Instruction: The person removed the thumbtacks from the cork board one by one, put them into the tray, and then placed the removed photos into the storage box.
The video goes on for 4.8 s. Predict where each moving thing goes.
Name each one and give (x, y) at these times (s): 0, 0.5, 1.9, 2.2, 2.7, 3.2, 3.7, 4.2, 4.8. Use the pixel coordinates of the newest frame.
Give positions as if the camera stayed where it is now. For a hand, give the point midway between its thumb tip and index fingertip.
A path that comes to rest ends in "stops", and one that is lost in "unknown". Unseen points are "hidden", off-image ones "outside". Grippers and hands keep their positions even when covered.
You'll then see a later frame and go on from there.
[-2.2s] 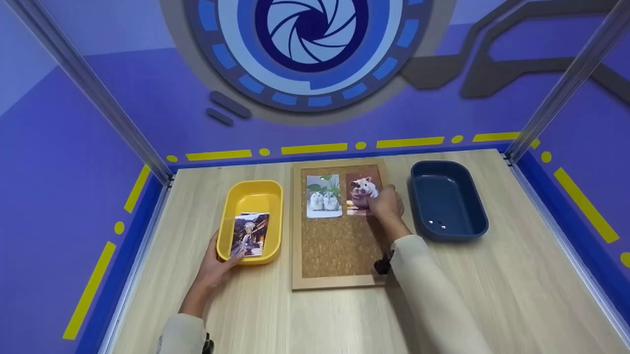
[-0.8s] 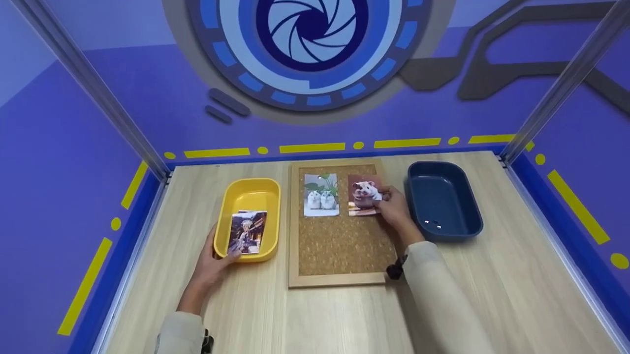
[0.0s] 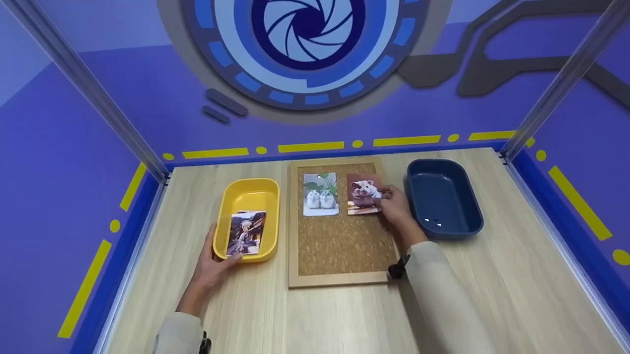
brown photo of one hamster: (363, 194) (358, 193) (251, 224) (250, 225) (247, 225) stops
left hand: (232, 240) (233, 240) (233, 240) (232, 239) (233, 239) (232, 239) (233, 240) (216, 237) (284, 213)
right hand: (380, 199) (375, 196) (262, 223) (255, 232) (256, 238) (259, 232) (300, 212) (344, 209) (346, 209)

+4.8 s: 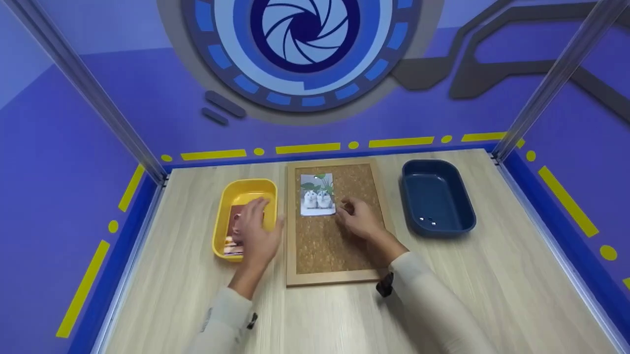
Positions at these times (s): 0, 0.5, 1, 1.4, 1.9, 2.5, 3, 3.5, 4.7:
small silver thumbtack: (316, 177) (316, 177) (316, 177) (316, 177) (315, 176) (315, 177) (298, 182) stops
left hand: (281, 211) (317, 209) (309, 205) stops
right hand: (343, 209) (344, 210) (339, 200) (326, 191) (318, 184) (319, 183) (319, 184) (302, 185) (301, 189)

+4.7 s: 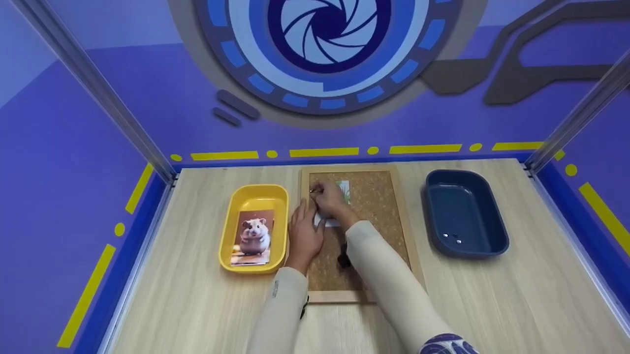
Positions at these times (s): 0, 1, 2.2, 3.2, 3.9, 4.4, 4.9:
small silver thumbtack: (312, 192) (313, 192) hidden hidden hidden hidden (461, 232)
right hand: (316, 196) (316, 196) (385, 217) (468, 233) (468, 234) (439, 208) (379, 216)

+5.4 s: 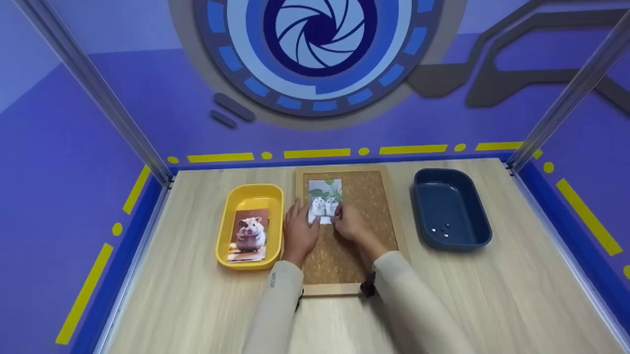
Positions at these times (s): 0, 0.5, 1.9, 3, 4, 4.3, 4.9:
left hand: (318, 212) (318, 214) (232, 239) stops
right hand: (337, 221) (336, 220) (336, 216) (338, 210) (338, 208) (352, 199) (347, 205)

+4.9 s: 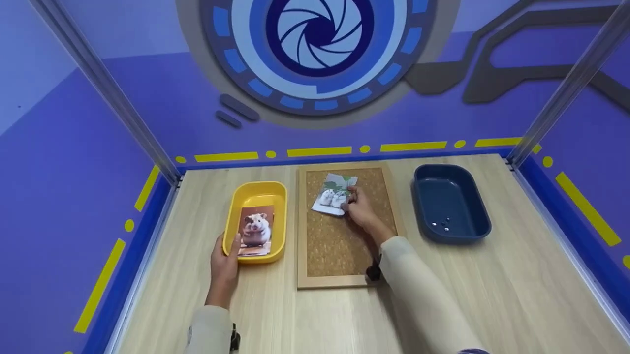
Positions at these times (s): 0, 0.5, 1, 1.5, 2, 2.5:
photo of two white hamsters with green leaves: (335, 195) (333, 192) (289, 200) (265, 219) (260, 223) (261, 224)
right hand: (349, 201) (347, 200) (307, 207) (281, 219) (272, 225) (269, 218)

